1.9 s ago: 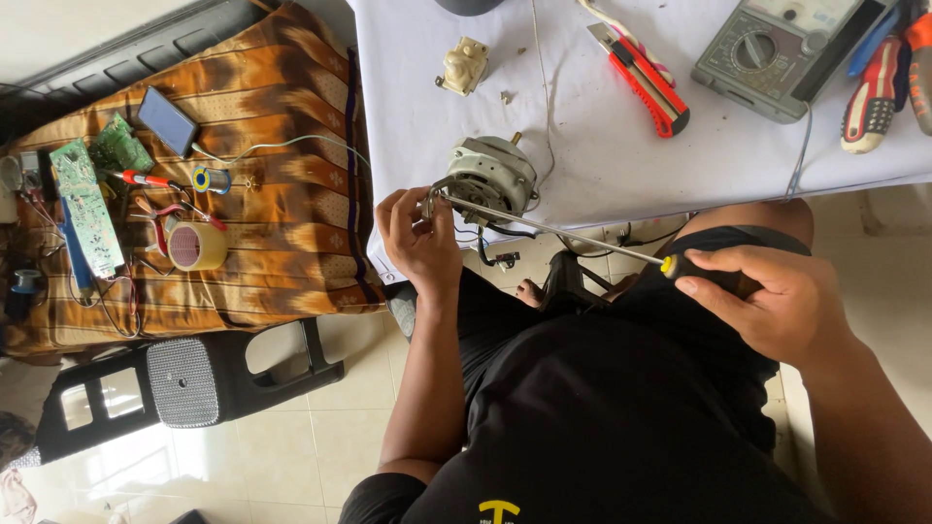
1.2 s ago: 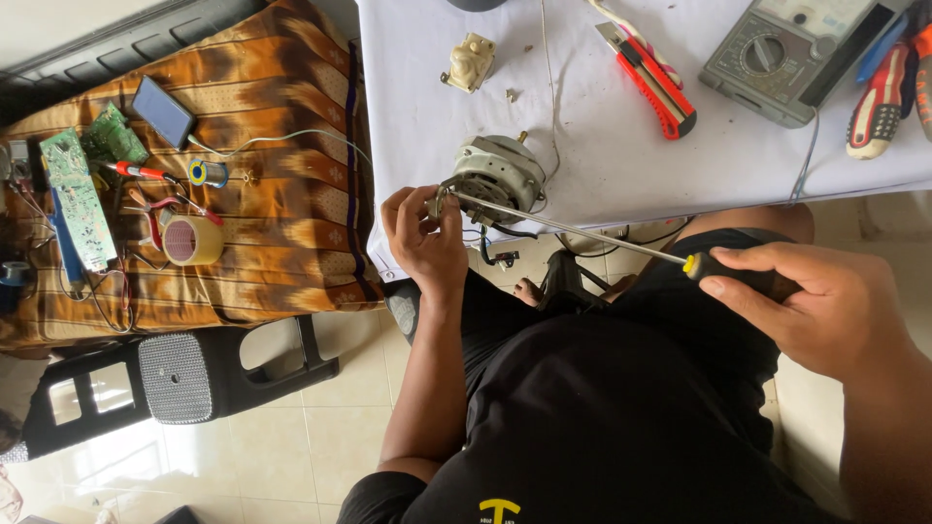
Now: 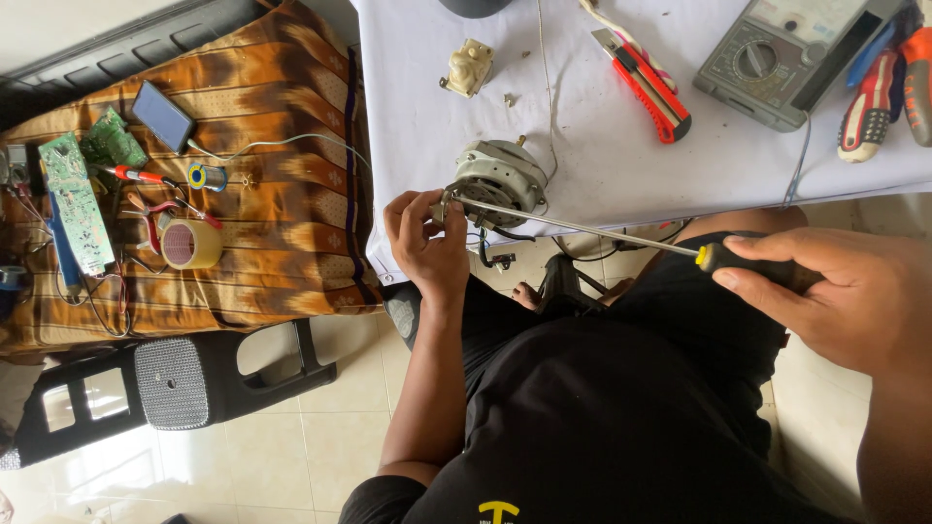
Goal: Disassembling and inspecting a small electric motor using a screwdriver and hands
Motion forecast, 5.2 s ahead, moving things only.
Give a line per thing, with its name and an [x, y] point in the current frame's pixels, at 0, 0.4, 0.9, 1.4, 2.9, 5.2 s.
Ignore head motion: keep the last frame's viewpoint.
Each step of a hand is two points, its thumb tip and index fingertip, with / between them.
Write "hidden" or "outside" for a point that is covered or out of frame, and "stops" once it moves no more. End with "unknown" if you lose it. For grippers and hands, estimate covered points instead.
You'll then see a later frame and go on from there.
long screwdriver with black and yellow handle: [652, 245] [650, 243] [651, 232] [642, 237] [612, 267] hidden
small grey electric motor: [494, 183] [493, 182] [497, 182] [500, 181] [500, 189] [510, 203]
left hand: [452, 203]/[442, 196] [453, 204]/[442, 197] [454, 202]/[443, 195] [454, 201]/[444, 192] [470, 219]/[451, 203] [474, 231]/[473, 216]
right hand: [729, 264]/[739, 241] [732, 270]/[738, 247] [718, 248]/[729, 237] [704, 254]/[718, 249] [645, 325]/[659, 297] unknown

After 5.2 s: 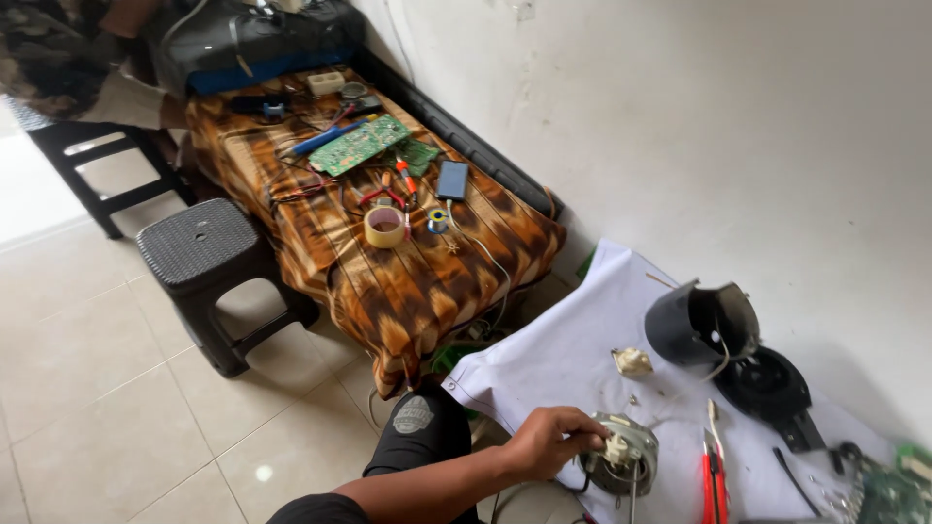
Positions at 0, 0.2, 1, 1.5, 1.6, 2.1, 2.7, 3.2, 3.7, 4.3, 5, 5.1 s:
long screwdriver with black and yellow handle: hidden outside outside outside [709, 517] [725, 518] outside outside outside outside outside outside
left hand: [599, 442]/[606, 435] [605, 445]/[613, 433] [582, 436]/[590, 423] [597, 446]/[609, 432] [600, 450]/[614, 436] [616, 479]/[629, 448] [638, 439]/[639, 389] [561, 459]/[560, 453] [556, 474]/[551, 466] [547, 490]/[541, 471] [621, 475]/[644, 426] [619, 473]/[649, 433]

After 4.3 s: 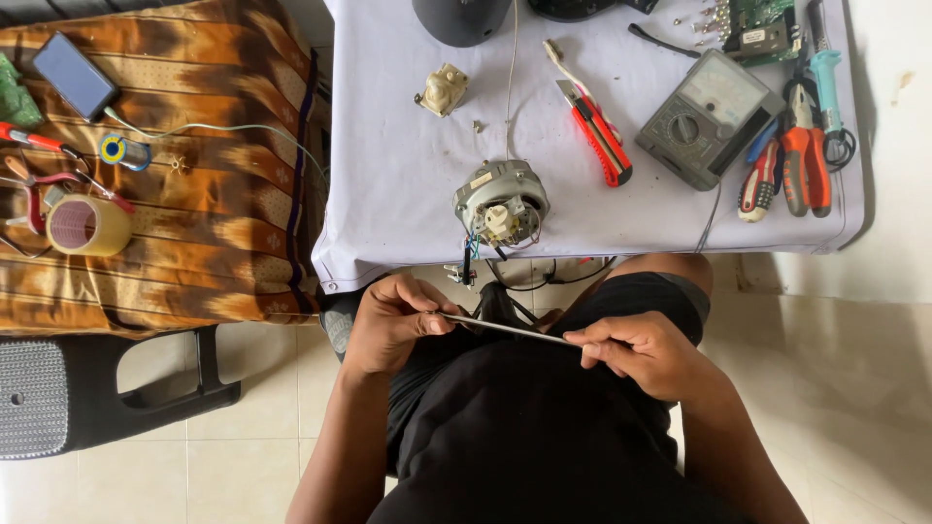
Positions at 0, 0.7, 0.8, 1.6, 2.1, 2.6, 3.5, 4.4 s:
long screwdriver with black and yellow handle: [561, 341] [629, 306] [633, 304] [590, 314] [577, 301] [567, 289] [544, 283] [540, 278]
left hand: [445, 321]/[430, 310] [489, 246]/[465, 185] [489, 241]/[476, 185] [465, 236]/[448, 204] [476, 232]/[462, 204] [474, 235]/[462, 210] [474, 233]/[468, 227] [472, 232]/[465, 228]
right hand: [587, 344]/[569, 338] [636, 326]/[634, 303] [642, 327]/[641, 304] [614, 329]/[605, 316] [591, 313]/[586, 300] [577, 299]/[572, 286] [539, 282]/[539, 285] [538, 283]/[536, 281]

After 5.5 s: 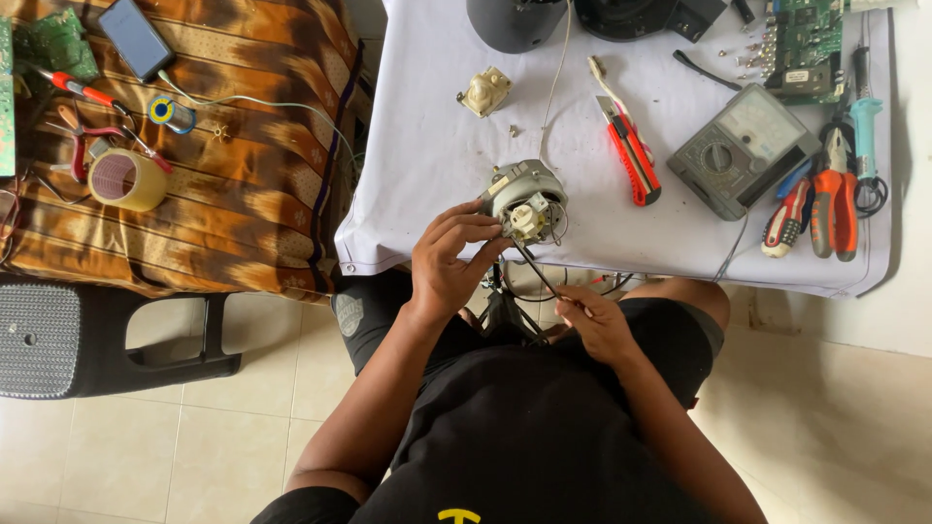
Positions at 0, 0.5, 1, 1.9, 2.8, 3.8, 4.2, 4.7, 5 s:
long screwdriver with black and yellow handle: [562, 300] [561, 300] [558, 295] [562, 294] [614, 294] [605, 284] [605, 285] [606, 286] [613, 274]
left hand: [510, 237]/[499, 229] [511, 236]/[497, 229] [509, 236]/[496, 230] [512, 232]/[503, 226] [500, 237]/[509, 204] [493, 239]/[520, 207] [487, 238]/[510, 207] [483, 239]/[504, 209] [476, 241]/[497, 210]
right hand: [560, 305]/[553, 291] [564, 294]/[557, 303] [552, 295]/[554, 308] [557, 287]/[556, 304] [610, 291]/[613, 294] [603, 282]/[598, 286] [600, 280]/[594, 287] [598, 281]/[594, 289] [605, 273]/[607, 269]

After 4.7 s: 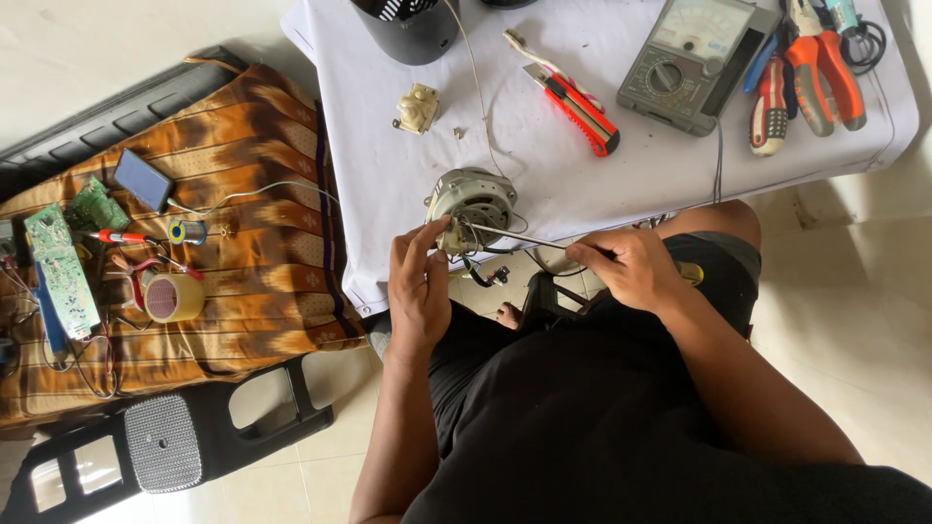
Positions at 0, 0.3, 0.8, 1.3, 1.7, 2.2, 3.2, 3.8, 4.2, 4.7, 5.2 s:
long screwdriver with black and yellow handle: [580, 250] [583, 237] [580, 243] [587, 242] [575, 243] [572, 242] [581, 236] [572, 248] [687, 227] [816, 81] [806, 29]
small grey electric motor: [472, 208] [469, 208] [470, 209] [462, 213] [461, 214] [462, 213] [464, 213] [467, 212] [466, 214] [466, 209] [451, 219]
left hand: [435, 251]/[443, 217] [432, 254]/[439, 220] [435, 255]/[441, 222] [419, 265]/[421, 233] [420, 266]/[421, 235] [420, 267]/[421, 236] [422, 259]/[427, 228] [432, 257]/[439, 223] [431, 259]/[436, 227] [453, 248]/[439, 220] [445, 266]/[416, 237]
right hand: [569, 249]/[570, 258] [575, 238]/[576, 233] [573, 241]/[573, 237] [581, 242]/[582, 240] [568, 243]/[569, 243] [565, 244]/[567, 243] [572, 235]/[573, 232] [564, 247]/[570, 249] [674, 244]/[666, 252] [809, 134]/[837, 91] [802, 75]/[846, 34]

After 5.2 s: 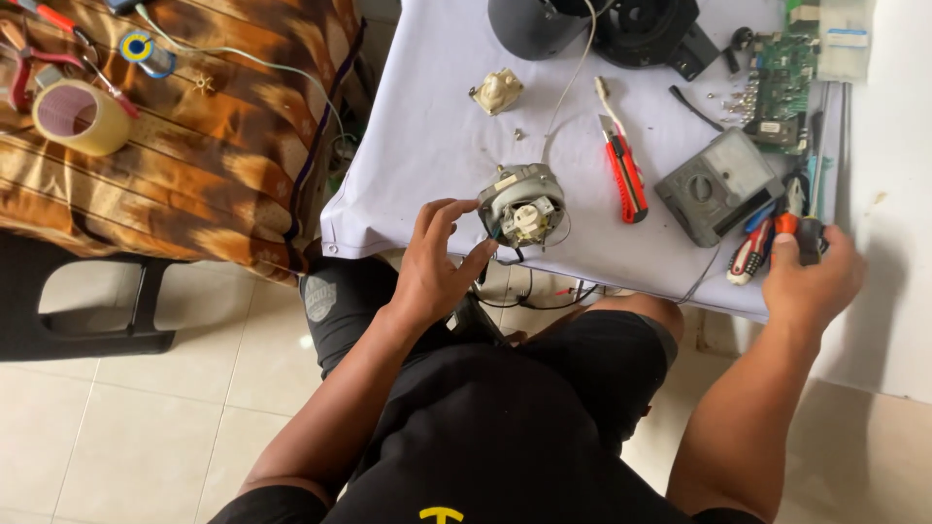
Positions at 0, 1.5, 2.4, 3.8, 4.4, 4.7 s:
long screwdriver with black and yellow handle: [814, 211] [785, 207] stops
small grey electric motor: [521, 207] [528, 219] [543, 251] [521, 204] stops
left hand: [492, 246]/[475, 206] [521, 257]/[504, 186] [519, 275]/[530, 220] [519, 237]/[504, 163] stops
right hand: [788, 240]/[826, 228] [619, 206]/[623, 199] [580, 298]/[576, 287] [586, 205]/[589, 200] [596, 212]/[598, 208] [593, 217]/[596, 213]

